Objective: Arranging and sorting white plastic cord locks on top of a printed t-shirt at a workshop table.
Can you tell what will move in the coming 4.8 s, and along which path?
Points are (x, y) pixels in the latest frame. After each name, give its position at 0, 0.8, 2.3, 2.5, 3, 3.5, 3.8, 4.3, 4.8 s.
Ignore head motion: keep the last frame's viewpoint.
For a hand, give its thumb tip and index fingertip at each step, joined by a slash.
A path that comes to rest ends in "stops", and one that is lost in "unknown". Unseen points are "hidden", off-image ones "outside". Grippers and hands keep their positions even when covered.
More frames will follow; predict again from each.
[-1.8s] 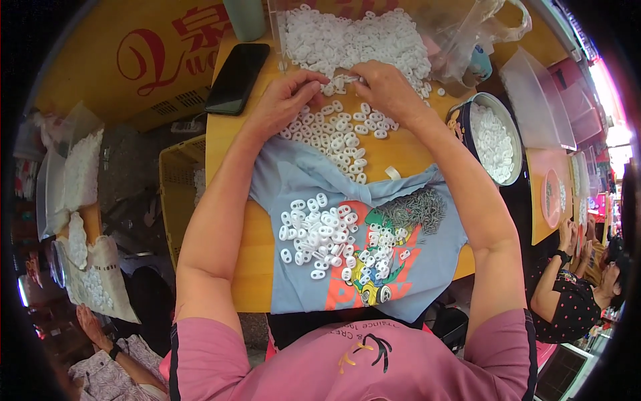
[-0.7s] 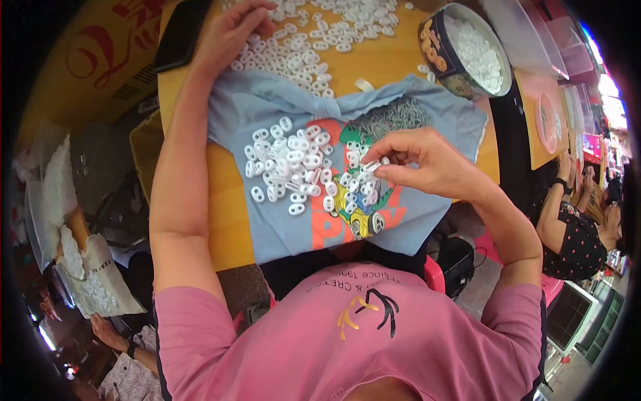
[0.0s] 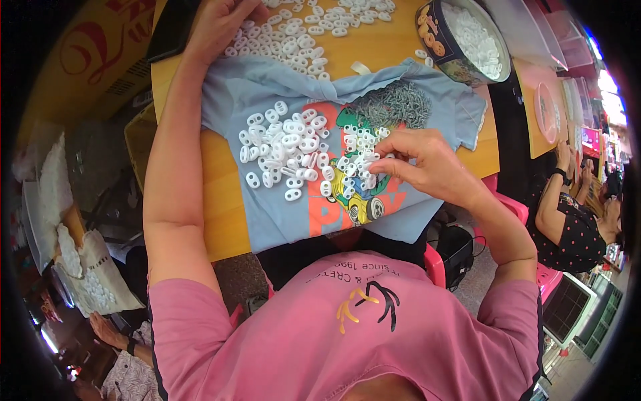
white plastic cord lock piece: hidden hidden hidden hidden hidden (297, 2) outside (345, 134) hidden
right hand: (377, 168)/(381, 155) (358, 25)/(349, 24) (295, 6)/outside (294, 8)/(291, 1) (289, 1)/outside outside (310, 8)/(310, 5) (354, 141)/(342, 127) (350, 14)/(349, 9)

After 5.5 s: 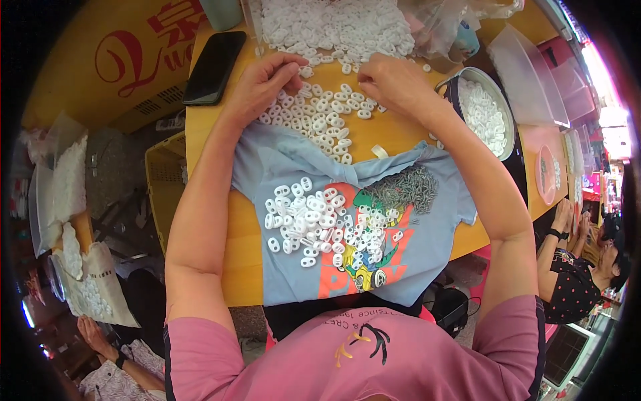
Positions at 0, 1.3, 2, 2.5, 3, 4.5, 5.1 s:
right hand: (363, 81)/(367, 78) (389, 105)/(395, 99) (380, 105)/(377, 94) (384, 108)/(386, 103) (349, 157)/(344, 148) (341, 97)/(343, 90) (313, 68)/(308, 63)

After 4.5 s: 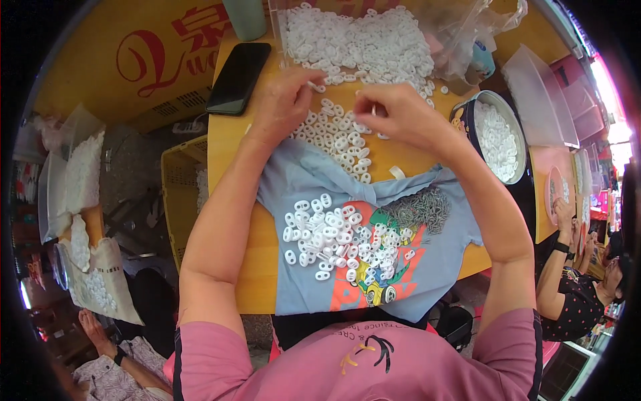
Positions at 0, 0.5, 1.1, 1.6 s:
left hand: (307, 80)/(320, 71) (288, 80)/(306, 74) stops
right hand: (362, 116)/(364, 109) (335, 86)/(330, 80) (319, 85)/(317, 79) (340, 83)/(337, 75)

